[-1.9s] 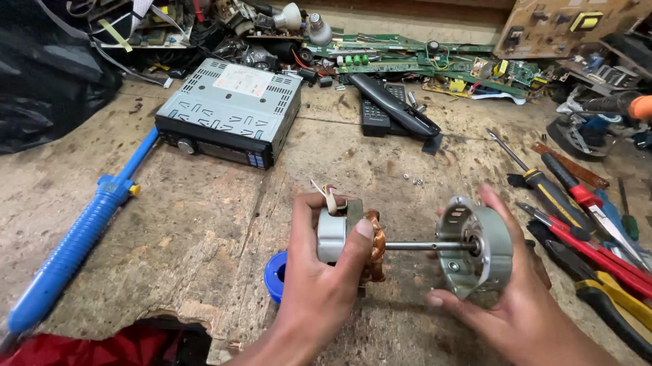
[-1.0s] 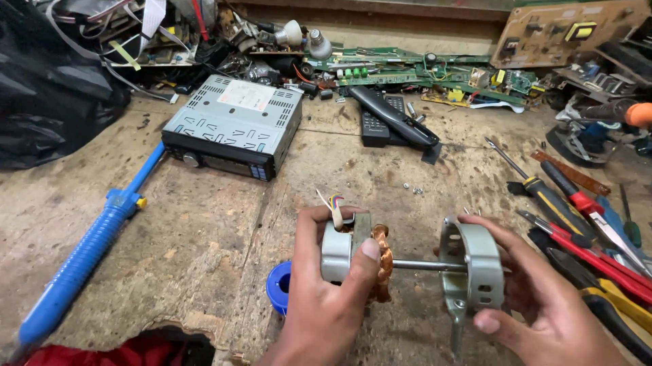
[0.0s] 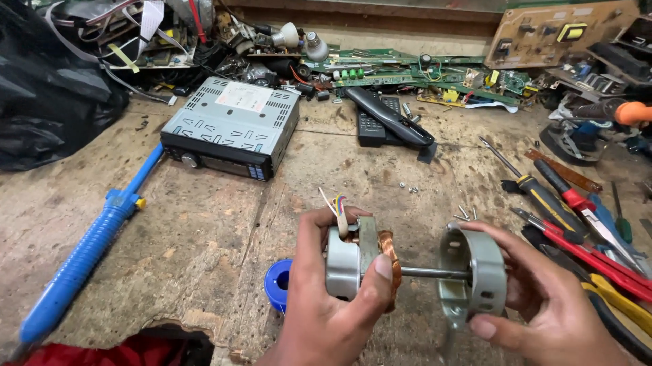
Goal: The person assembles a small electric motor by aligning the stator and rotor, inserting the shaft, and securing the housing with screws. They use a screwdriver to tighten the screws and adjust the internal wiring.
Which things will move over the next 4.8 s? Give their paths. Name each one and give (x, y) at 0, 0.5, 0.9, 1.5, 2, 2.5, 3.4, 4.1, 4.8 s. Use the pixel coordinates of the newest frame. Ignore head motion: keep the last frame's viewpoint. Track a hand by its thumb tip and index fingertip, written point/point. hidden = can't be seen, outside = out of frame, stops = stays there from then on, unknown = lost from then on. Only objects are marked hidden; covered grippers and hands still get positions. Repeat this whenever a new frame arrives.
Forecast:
motor body with copper windings and shaft: (360, 262) (360, 266) (359, 266) (391, 278) (389, 275) (389, 276) (394, 284) (387, 280) (399, 307)
vented metal motor end cover: (475, 274) (471, 279) (466, 280) (441, 290) (434, 288) (436, 291) (442, 300) (440, 300) (458, 315)
left hand: (383, 260)/(358, 224) (384, 258)/(357, 232) (382, 260)/(358, 231) (419, 284)/(389, 238) (418, 269)/(396, 240) (401, 257)/(392, 240) (413, 266)/(396, 250) (401, 264)/(392, 241) (421, 318)/(409, 260)
right hand: (472, 323)/(467, 230) (469, 336)/(464, 231) (461, 333)/(456, 230) (433, 357)/(440, 242) (427, 351)/(436, 240) (426, 351)/(436, 242) (433, 347)/(439, 249) (438, 349)/(435, 247) (421, 331)/(439, 261)

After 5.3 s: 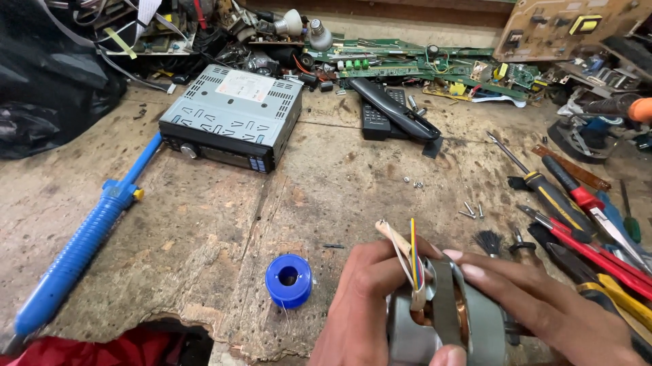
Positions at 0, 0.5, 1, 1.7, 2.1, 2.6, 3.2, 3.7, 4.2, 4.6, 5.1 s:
motor body with copper windings and shaft: (426, 315) (417, 305) (405, 292) (380, 265) (383, 259) (380, 261) (412, 283) (417, 279) (418, 285) (419, 287) (427, 293)
vented metal motor end cover: (483, 319) (469, 315) (448, 300) (418, 268) (423, 263) (421, 264) (453, 290) (463, 295) (466, 301) (469, 303) (474, 310)
left hand: (463, 346)/(431, 264) (444, 310)/(418, 243) (463, 336)/(403, 246) (441, 293)/(381, 238) (448, 287)/(385, 234) (444, 288)/(382, 237) (475, 317)/(413, 250) (451, 284)/(413, 227) (441, 304)/(403, 231) (448, 303)/(408, 235) (452, 307)/(408, 232)
right hand: (493, 360)/(463, 269) (472, 309)/(452, 263) (459, 332)/(444, 256) (490, 311)/(495, 284) (507, 296)/(506, 281) (504, 291)/(508, 298) (457, 350)/(457, 253) (445, 347)/(462, 248) (449, 358)/(463, 249) (455, 361)/(463, 251) outside/(474, 260)

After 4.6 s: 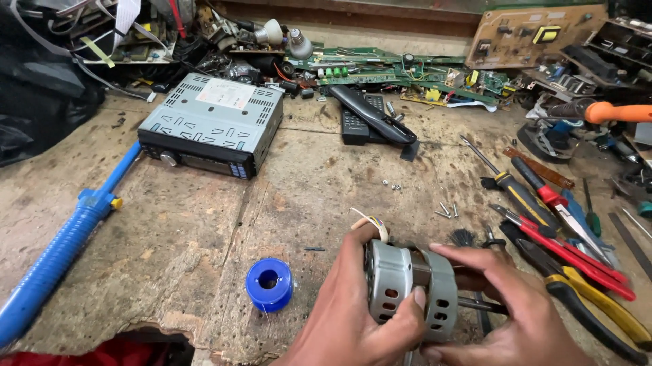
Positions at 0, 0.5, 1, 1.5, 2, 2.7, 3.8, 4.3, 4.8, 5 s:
motor body with copper windings and shaft: (393, 282) (400, 287) (398, 260) (357, 240) (436, 257) (428, 276) (376, 249) (372, 243) (380, 248) (377, 245)
vented metal motor end cover: (440, 295) (445, 302) (429, 284) (387, 257) (453, 296) (434, 316) (403, 265) (394, 257) (402, 264) (400, 262)
left hand: (418, 295)/(383, 233) (422, 298)/(383, 230) (461, 349)/(386, 234) (392, 261)/(362, 217) (435, 346)/(409, 232) (414, 335)/(389, 206) (419, 295)/(367, 253) (406, 281)/(360, 244) (409, 289)/(367, 246) (408, 287)/(370, 238)
right hand: (429, 352)/(436, 247) (430, 362)/(445, 255) (428, 321)/(438, 253) (483, 258)/(441, 222) (492, 321)/(458, 228) (421, 342)/(437, 249) (445, 320)/(460, 308) (459, 305)/(458, 309) (460, 319)/(476, 333) (455, 323)/(463, 335)

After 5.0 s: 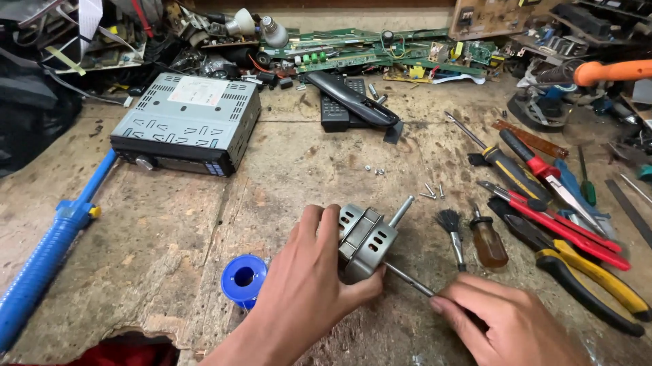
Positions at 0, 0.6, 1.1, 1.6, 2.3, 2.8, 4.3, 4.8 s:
vented metal motor end cover: (373, 249) (371, 245) (378, 249) (374, 247) (365, 246) (373, 250) (367, 269) (363, 251)
left hand: (381, 274)/(341, 227) (381, 270)/(339, 234) (404, 278)/(333, 240) (392, 265)/(349, 208) (376, 265)/(348, 207) (386, 271)/(353, 207) (361, 294)/(340, 230) (366, 272)/(323, 239)
right hand: (435, 307)/(445, 318) (437, 296)/(458, 317) (427, 277)/(431, 265) (434, 284)/(421, 255) (449, 286)/(463, 301) (443, 296)/(457, 301) (378, 294)/(366, 223) (399, 259)/(394, 195)

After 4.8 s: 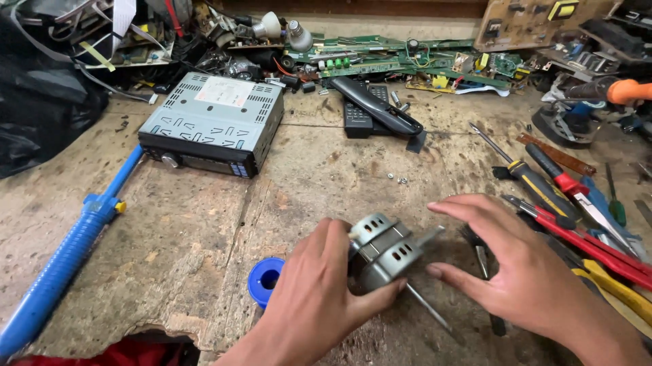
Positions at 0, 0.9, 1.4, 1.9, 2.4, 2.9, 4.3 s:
motor body with copper windings and shaft: (375, 239) (377, 257) (377, 255) (376, 258) (368, 256) (372, 259) (372, 269)
vented metal motor end cover: (395, 262) (407, 267) (407, 265) (407, 266) (398, 264) (404, 269) (406, 252)
left hand: (399, 284)/(354, 247) (425, 304)/(363, 255) (426, 302)/(365, 258) (390, 287)/(372, 213) (373, 287)/(365, 224) (383, 301)/(375, 224) (350, 281)/(351, 222)
right hand: (433, 272)/(430, 207) (450, 289)/(432, 278) (441, 293)/(447, 287) (395, 316)/(407, 239) (392, 305)/(388, 229) (400, 315)/(403, 233) (385, 302)/(399, 227)

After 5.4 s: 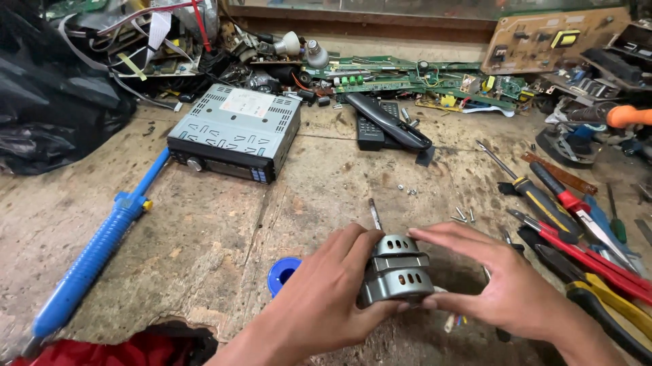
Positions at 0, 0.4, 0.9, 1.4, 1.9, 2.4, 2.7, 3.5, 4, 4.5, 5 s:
motor body with copper windings and shaft: (398, 283) (385, 251) (387, 252) (390, 251) (394, 248) (386, 245) (387, 256) stops
vented metal motor end cover: (396, 247) (365, 226) (362, 241) (364, 235) (368, 232) (363, 233) (359, 242) stops
small black-handled brush: (480, 249) (480, 249) (480, 249) (480, 249) (480, 249) (480, 249) (480, 249) (480, 249) (480, 249) (462, 250) (463, 247)
stubby brown-handled screwdriver: (515, 264) (515, 264) (515, 264) (515, 264) (515, 264) (515, 264) (515, 264) (515, 264) (511, 256) (494, 239) (581, 241)
silver housing screw: hidden (476, 219) (438, 224) hidden hidden hidden hidden hidden hidden hidden hidden
left hand: (403, 302)/(384, 243) (402, 268)/(359, 225) (417, 291)/(381, 219) (384, 287)/(356, 258) (384, 292)/(358, 259) (391, 307)/(353, 260) (365, 197)/(350, 185) (393, 165)/(403, 174) (346, 248)/(343, 235) (337, 269)/(339, 242) (359, 270)/(355, 241)
right hand: (422, 303)/(407, 233) (471, 230)/(470, 211) (450, 234)/(450, 221) (397, 283)/(397, 279) (395, 284)/(388, 280) (385, 272)/(382, 264) (467, 216)/(464, 197) (527, 202)/(522, 192) (492, 262)/(514, 256) (476, 256)/(478, 227) (556, 240)/(565, 209)

